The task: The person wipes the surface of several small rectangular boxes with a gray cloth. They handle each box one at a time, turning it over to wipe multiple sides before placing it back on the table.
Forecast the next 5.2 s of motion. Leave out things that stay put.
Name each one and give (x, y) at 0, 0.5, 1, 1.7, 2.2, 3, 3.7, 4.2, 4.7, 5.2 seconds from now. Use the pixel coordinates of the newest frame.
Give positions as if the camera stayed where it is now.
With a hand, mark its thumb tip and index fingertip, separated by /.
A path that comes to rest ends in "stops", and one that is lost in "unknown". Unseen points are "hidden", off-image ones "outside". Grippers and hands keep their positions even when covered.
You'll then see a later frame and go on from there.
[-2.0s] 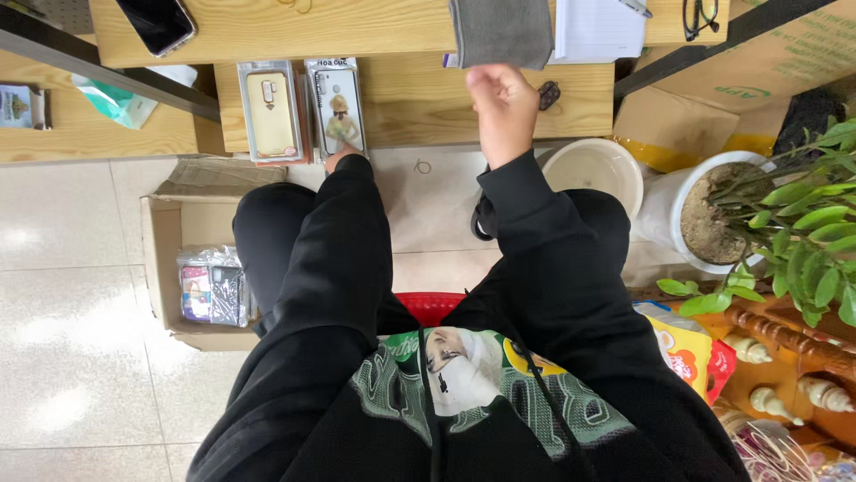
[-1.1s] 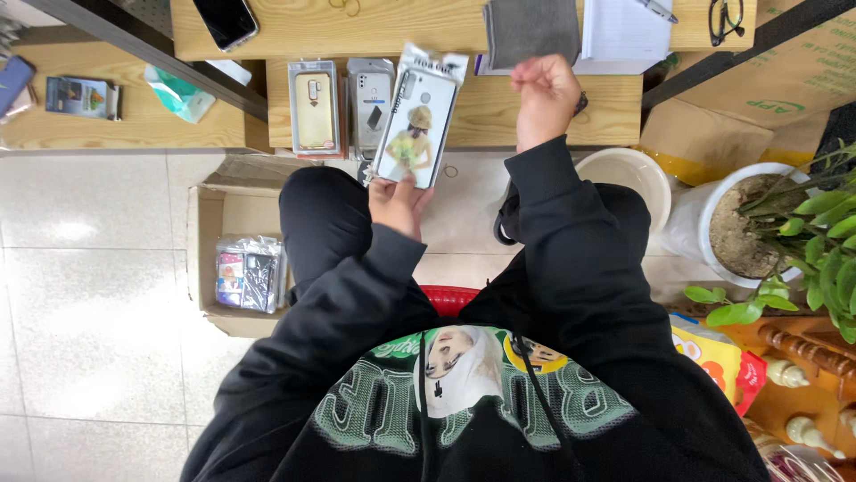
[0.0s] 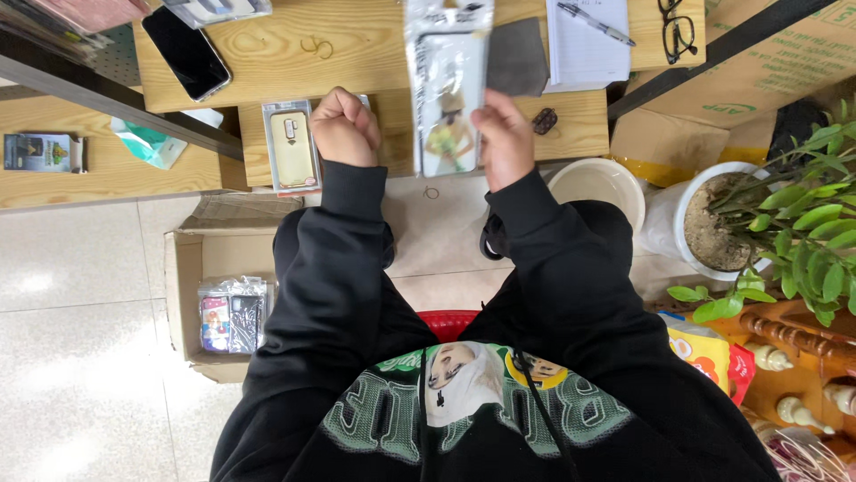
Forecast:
packaged phone case with girl picture: (448, 88) (394, 104) (381, 104) (386, 64) stops
gray cloth: (516, 58) (516, 58) (498, 73) (469, 92) (461, 101) (447, 81) (502, 153) (475, 118) (466, 111) (459, 152)
left hand: (357, 127)/(350, 124) (382, 101)/(390, 86) (381, 114)/(375, 100) (448, 105)/(450, 71) (449, 106)/(460, 93) (339, 64)/(342, 74) (475, 146)/(465, 129) (413, 85)/(404, 81) (458, 116)/(461, 87) (462, 120)/(453, 120)
right hand: (471, 118)/(472, 93) (482, 100)/(479, 91) (514, 83)/(519, 83) (457, 101)/(460, 78) (457, 112)/(464, 94) (526, 68)/(533, 59) (465, 136)/(461, 133) (463, 116)/(504, 127) (463, 109)/(469, 108) (475, 116)/(474, 107)

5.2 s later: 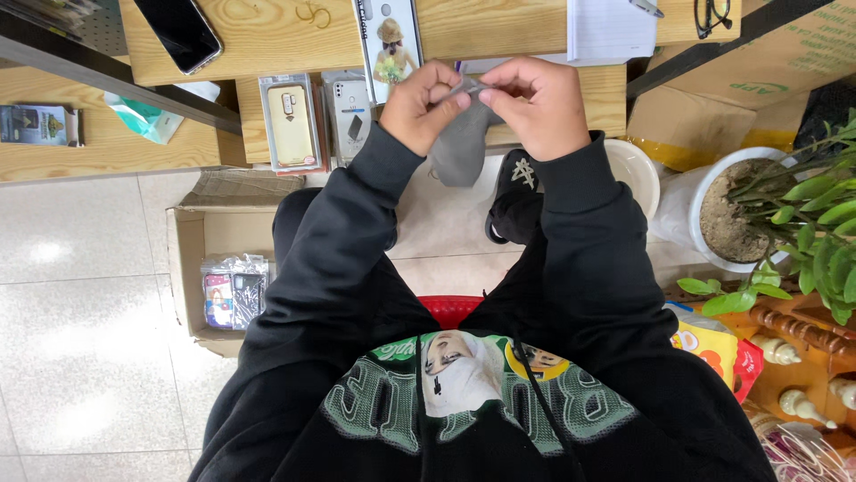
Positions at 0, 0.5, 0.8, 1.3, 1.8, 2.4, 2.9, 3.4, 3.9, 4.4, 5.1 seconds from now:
gray cloth: (460, 137) (453, 126) (455, 115) (477, 131) (509, 76) (479, 54) (494, 59) (482, 51) (470, 48) (464, 51) (462, 58)
left hand: (468, 96)/(458, 96) (458, 85)/(459, 91) (462, 92)/(467, 100) (481, 122)/(475, 120) (406, 104)/(411, 101) (358, 27)/(350, 56) (383, 58)/(370, 37) (364, 31)/(357, 44) (346, 23)/(350, 20) (336, 24)/(343, 35) (358, 28)/(363, 31)
right hand: (482, 92)/(481, 82) (469, 90)/(475, 89) (466, 94)/(471, 95) (484, 89)/(483, 70) (633, 10)/(635, 13) (617, 16)/(624, 6) (627, 13)/outside (619, 10)/(627, 2) (598, 25)/(607, 11) (602, 24)/(604, 12) (572, 41)/(579, 28)

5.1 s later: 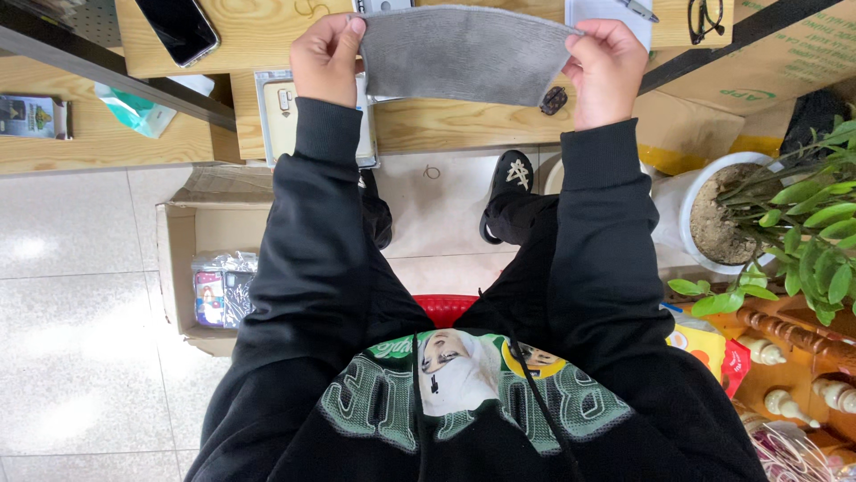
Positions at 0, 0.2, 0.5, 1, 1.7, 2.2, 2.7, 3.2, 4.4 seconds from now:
gray cloth: (463, 55) (461, 52) (454, 58) (457, 98) (458, 74) (435, 95) (454, 95) (475, 130) (427, 75)
left hand: (359, 22)/(364, 26) (363, 24)/(366, 22) (379, 34)/(379, 25) (459, 80)/(457, 67) (455, 81)/(455, 57) (424, 74)/(429, 63) (403, 70)/(409, 62) (470, 127)/(444, 115) (377, 32)/(378, 55)
right hand: (571, 41)/(578, 28) (564, 39)/(575, 26) (534, 53)/(547, 38) (464, 84)/(468, 64) (464, 93)/(471, 52) (479, 91)/(493, 85) (495, 78)/(504, 49) (471, 98)/(474, 68) (482, 81)/(486, 56)

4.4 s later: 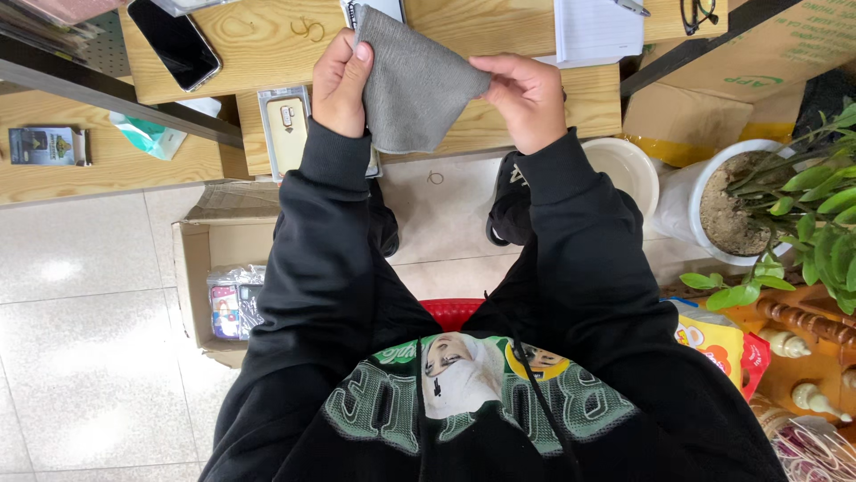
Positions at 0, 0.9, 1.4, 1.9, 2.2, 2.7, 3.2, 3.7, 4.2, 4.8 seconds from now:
gray cloth: (415, 83) (437, 87) (440, 97) (450, 99) (439, 97) (444, 92) (453, 91) (452, 85) (443, 105) (499, 85)
left hand: (363, 46)/(366, 67) (393, 60)/(391, 74) (414, 67)/(398, 91) (392, 52)/(374, 27) (391, 53)/(373, 86) (366, 46)/(367, 45) (401, 67)/(405, 18) (420, 64)/(438, 65) (411, 72)/(431, 64) (355, 82)/(340, 76)
right hand: (470, 86)/(472, 61) (487, 64)/(493, 38) (514, 50)/(520, 33) (489, 60)/(455, 42) (482, 64)/(455, 60) (486, 60)/(460, 66) (501, 68)/(444, 62) (521, 39)/(525, 29) (504, 48)/(483, 48) (525, 54)/(511, 50)

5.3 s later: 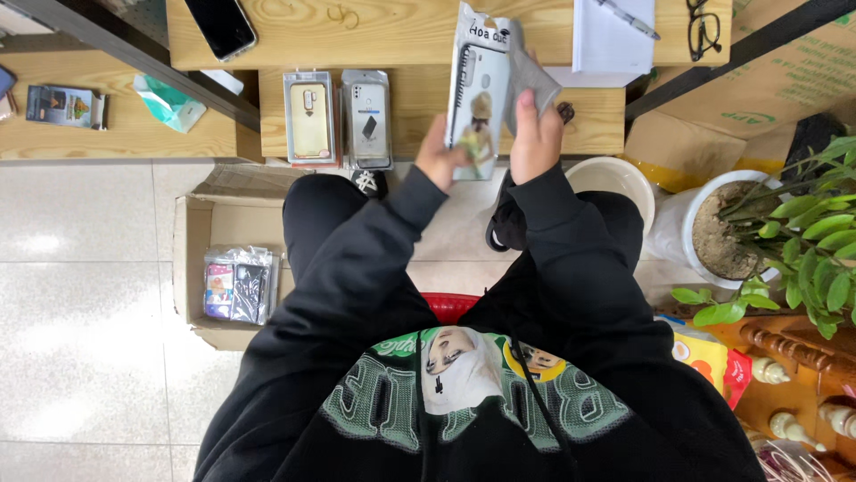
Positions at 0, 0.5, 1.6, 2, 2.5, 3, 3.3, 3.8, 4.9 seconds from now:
packaged phone case with girl picture: (479, 94) (471, 93) (485, 113) (445, 63) (373, 46) (477, 75) (427, 59) (453, 69) (385, 57)
gray cloth: (530, 83) (484, 78) (501, 63) (439, 112) (459, 135) (511, 101) (473, 111) (529, 69) (483, 128)
left hand: (483, 161)/(484, 123) (455, 168)/(465, 98) (475, 159)/(481, 103) (398, 98)/(439, 80) (384, 84)/(361, 34) (470, 138)/(466, 84) (429, 110)/(422, 65) (457, 125)/(444, 66) (427, 106)/(395, 51)
right hand: (528, 84)/(530, 63) (448, 134)/(445, 93) (468, 123)/(472, 61) (422, 169)/(408, 123) (492, 140)/(493, 127) (508, 99)/(499, 66) (472, 115)/(458, 101) (541, 91)/(536, 47) (526, 103)/(485, 81)

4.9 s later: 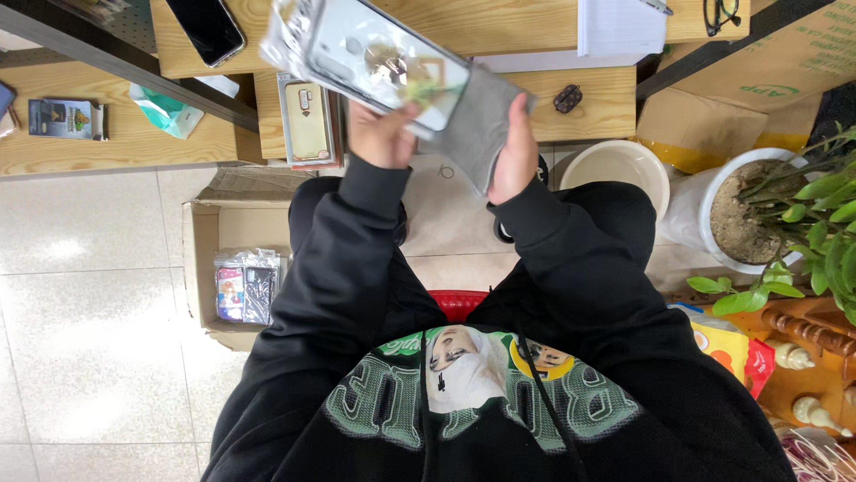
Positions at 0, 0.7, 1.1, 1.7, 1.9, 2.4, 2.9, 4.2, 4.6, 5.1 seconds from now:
packaged phone case with girl picture: (370, 63) (402, 80) (395, 78) (372, 71) (406, 72) (402, 64) (471, 98) (466, 135) (471, 137) (400, 72)
gray cloth: (481, 126) (504, 94) (508, 94) (471, 126) (502, 98) (429, 134) (506, 59) (488, 78) (490, 75) (431, 136)
left hand: (420, 107)/(383, 52) (457, 119)/(455, 102) (450, 114)/(447, 99) (434, 102)/(433, 92) (456, 117)/(456, 99) (381, 89)/(417, 62) (451, 124)/(481, 96) (461, 138)/(479, 97) (464, 144)/(482, 101) (387, 90)/(398, 85)
right hand: (526, 99)/(482, 75) (526, 86)/(506, 44) (545, 86)/(503, 49) (490, 115)/(465, 103) (521, 88)/(507, 51) (398, 197)/(392, 151) (470, 114)/(474, 65) (482, 123)/(480, 71) (492, 109)/(492, 59) (415, 205)/(395, 160)

